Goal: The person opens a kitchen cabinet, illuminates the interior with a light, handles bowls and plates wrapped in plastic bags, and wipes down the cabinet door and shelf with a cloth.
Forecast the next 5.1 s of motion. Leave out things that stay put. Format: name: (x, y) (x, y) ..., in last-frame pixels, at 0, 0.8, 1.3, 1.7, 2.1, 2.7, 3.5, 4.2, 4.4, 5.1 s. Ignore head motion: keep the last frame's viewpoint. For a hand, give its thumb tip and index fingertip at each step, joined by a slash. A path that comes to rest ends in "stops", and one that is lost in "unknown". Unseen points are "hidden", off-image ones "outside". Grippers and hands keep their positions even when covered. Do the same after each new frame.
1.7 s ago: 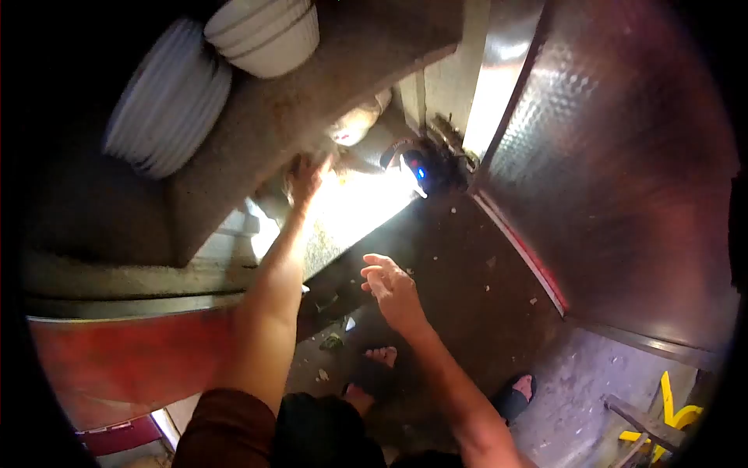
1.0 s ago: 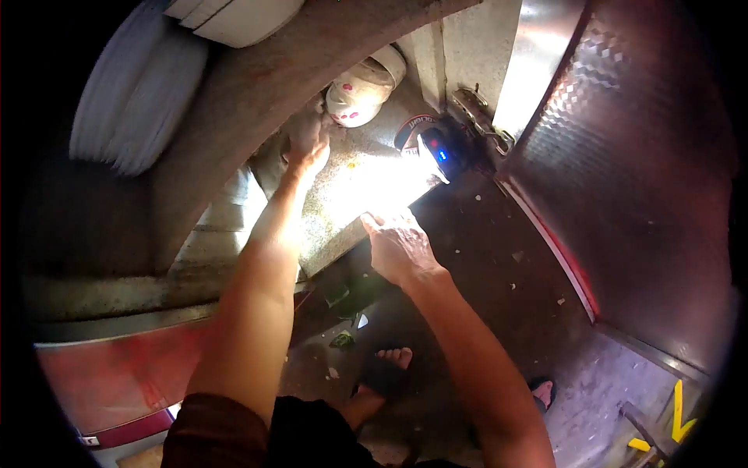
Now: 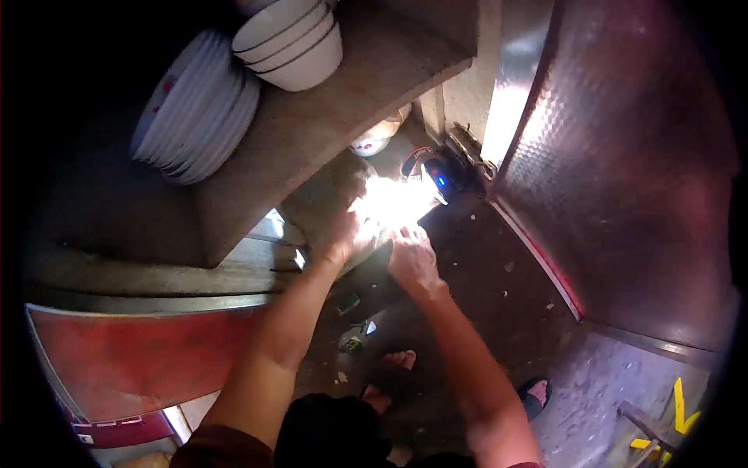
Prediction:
brown cleaning cloth: (372, 205) (375, 219) (376, 214) (373, 213) (364, 211) (361, 201) (357, 184) (338, 217) (334, 238) (334, 214)
small stack of bowls in plastic bag: (378, 135) (397, 120) (397, 116) (369, 136) (341, 157) (302, 189) stops
left hand: (375, 218)/(375, 206) (386, 151)/(380, 115) (378, 128)/(384, 93) (362, 122)/(360, 92) (305, 146)/(292, 128) (379, 221)/(367, 193) (373, 187)/(374, 184) (354, 235)/(349, 213) (350, 257)/(343, 236) (438, 209)/(420, 168)
right hand: (396, 250)/(391, 234) (399, 259)/(392, 230) (395, 264)/(392, 230) (399, 260)/(392, 232) (398, 260)/(391, 233) (388, 240)/(389, 223) (383, 196)/(376, 171) (357, 227)/(358, 213) (353, 257)/(350, 243) (359, 244)/(362, 229)

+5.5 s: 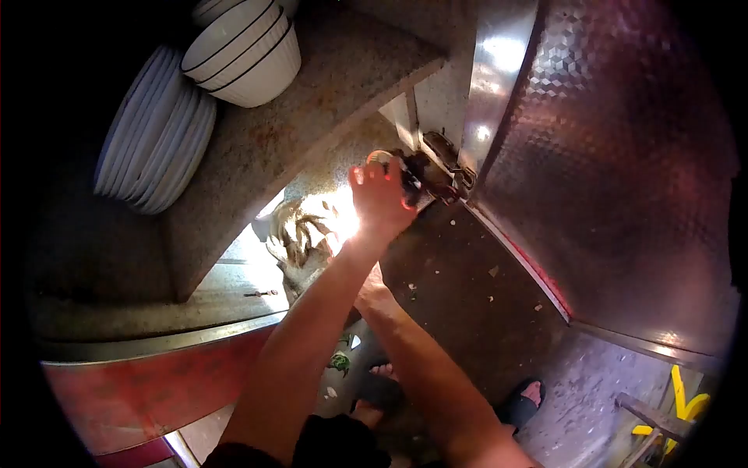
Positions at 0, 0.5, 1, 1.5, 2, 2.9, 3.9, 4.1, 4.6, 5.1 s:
brown cleaning cloth: (310, 234) (403, 166) (382, 171) (393, 175) (393, 175) (361, 172) (388, 149) (397, 164) (366, 190) (381, 166)
black headlamp with strap: (404, 185) (344, 161) (343, 225) (356, 233) (324, 266) (292, 246) stops
left hand: (412, 199)/(391, 156) (369, 180)/(324, 139) (344, 250)/(335, 213) (341, 255)/(371, 239) (314, 282)/(320, 269) (345, 181)/(343, 161) (384, 153)/(387, 137) (408, 200)/(413, 181) (374, 211)/(364, 194) (398, 204)/(397, 182)
right hand: (326, 255)/(327, 236) (397, 183)/(408, 165) (403, 193)/(396, 174) (384, 250)/(376, 246) (351, 277)/(359, 282) (366, 189)/(367, 168) (401, 188)/(413, 165) (421, 205)/(432, 185) (382, 225)/(386, 202) (403, 201)/(410, 184)

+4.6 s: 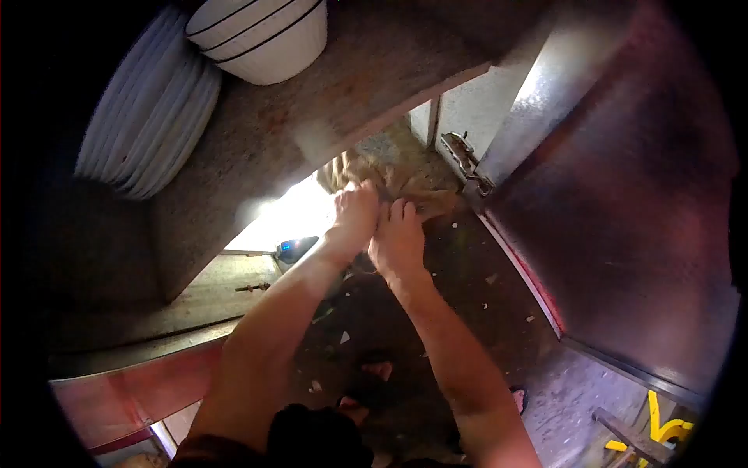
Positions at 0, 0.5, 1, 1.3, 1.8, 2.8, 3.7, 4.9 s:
brown cleaning cloth: (374, 185) (392, 162) (387, 180) (390, 177) (323, 242) (339, 222) (326, 220) (327, 215)
black headlamp with strap: (299, 250) (299, 250) (295, 257) (294, 233) (420, 158) (408, 165) (417, 167) (417, 167)
left hand: (379, 207)/(370, 189) (406, 203)/(407, 180) (303, 273)/(309, 254) (302, 241)/(300, 234) (422, 149)/(411, 143) (344, 215)/(327, 189) (340, 217)/(326, 191) (335, 231)/(332, 208)
right hand: (387, 224)/(394, 201) (411, 201)/(420, 184) (392, 217)/(390, 189) (400, 204)/(400, 183) (329, 278)/(329, 250) (404, 184)/(418, 153) (337, 202)/(339, 189) (345, 234)/(346, 208)

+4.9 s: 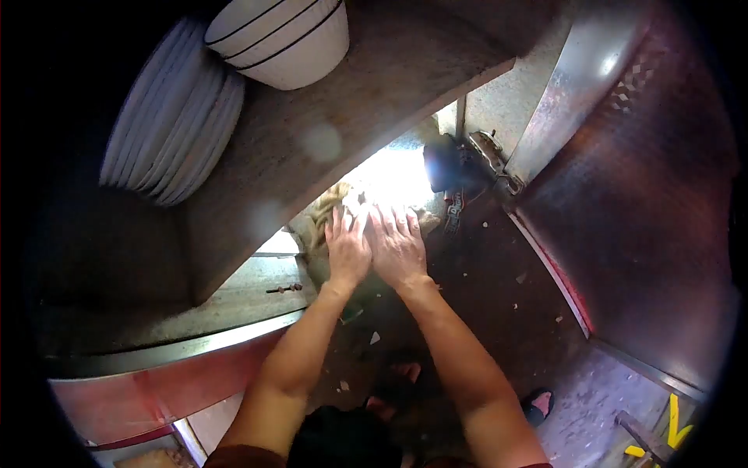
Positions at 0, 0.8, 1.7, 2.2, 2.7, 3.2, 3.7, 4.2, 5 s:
brown cleaning cloth: (356, 216) (342, 238) (306, 264) (312, 240) (315, 229) (332, 221) (370, 236) (377, 230) (423, 348)
left hand: (366, 233)/(361, 209) (355, 252)/(339, 227) (318, 304)/(304, 271) (325, 264)/(314, 246) (302, 242)/(298, 217) (312, 232)/(313, 217) (331, 227)/(311, 216) (352, 229)/(347, 219) (381, 351)/(394, 337)
right hand: (376, 235)/(376, 209) (378, 281)/(367, 260) (302, 291)/(291, 274) (298, 257)/(288, 244) (305, 239)/(308, 240) (310, 248)/(308, 233) (381, 228)/(382, 219) (367, 209)/(370, 186) (453, 358)/(434, 340)

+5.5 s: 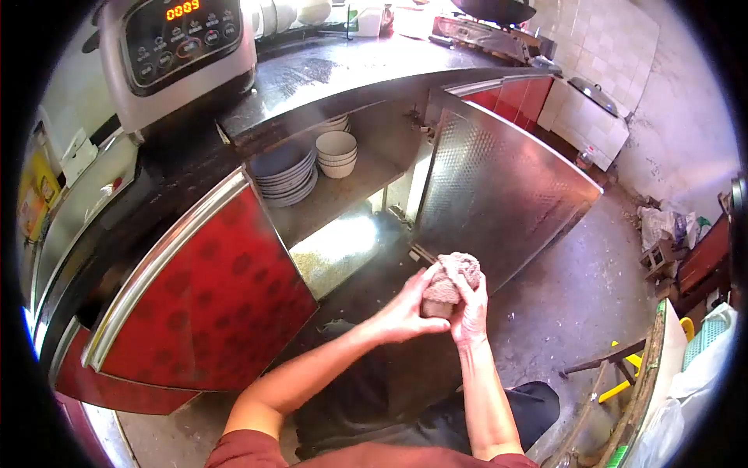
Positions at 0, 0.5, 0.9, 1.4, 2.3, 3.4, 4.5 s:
brown cleaning cloth: (450, 284) (398, 200) (297, 84) (304, 81) stops
small stack of bowls in plastic bag: hidden hidden hidden hidden (288, 253) hidden (346, 213)
left hand: (442, 314)/(439, 266) (398, 191)/(394, 161) (324, 103)/(308, 61) (361, 250)/(354, 256) (325, 220)/(309, 221) (352, 208)/(337, 201) (399, 265)/(392, 269)
right hand: (462, 278)/(462, 263) (433, 270)/(428, 253) (332, 94)/(326, 64) (409, 245)/(401, 248) (349, 240)/(350, 242) (350, 204)/(354, 198) (443, 283)/(437, 290)

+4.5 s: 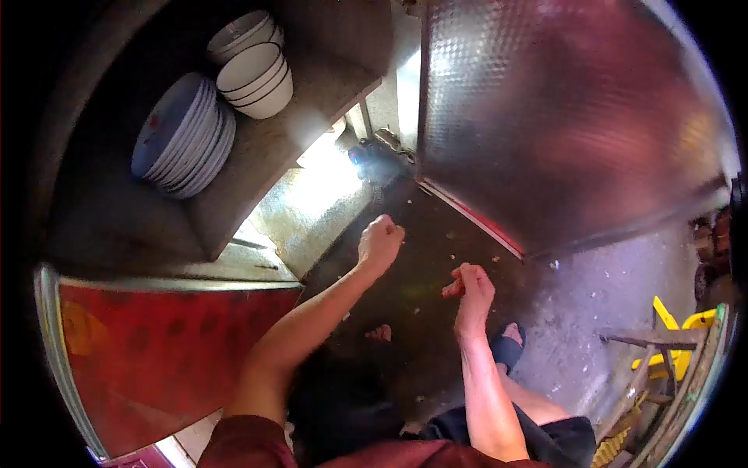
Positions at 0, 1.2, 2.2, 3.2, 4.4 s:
large white plates in plastic bag: hidden hidden hidden outside (305, 228)

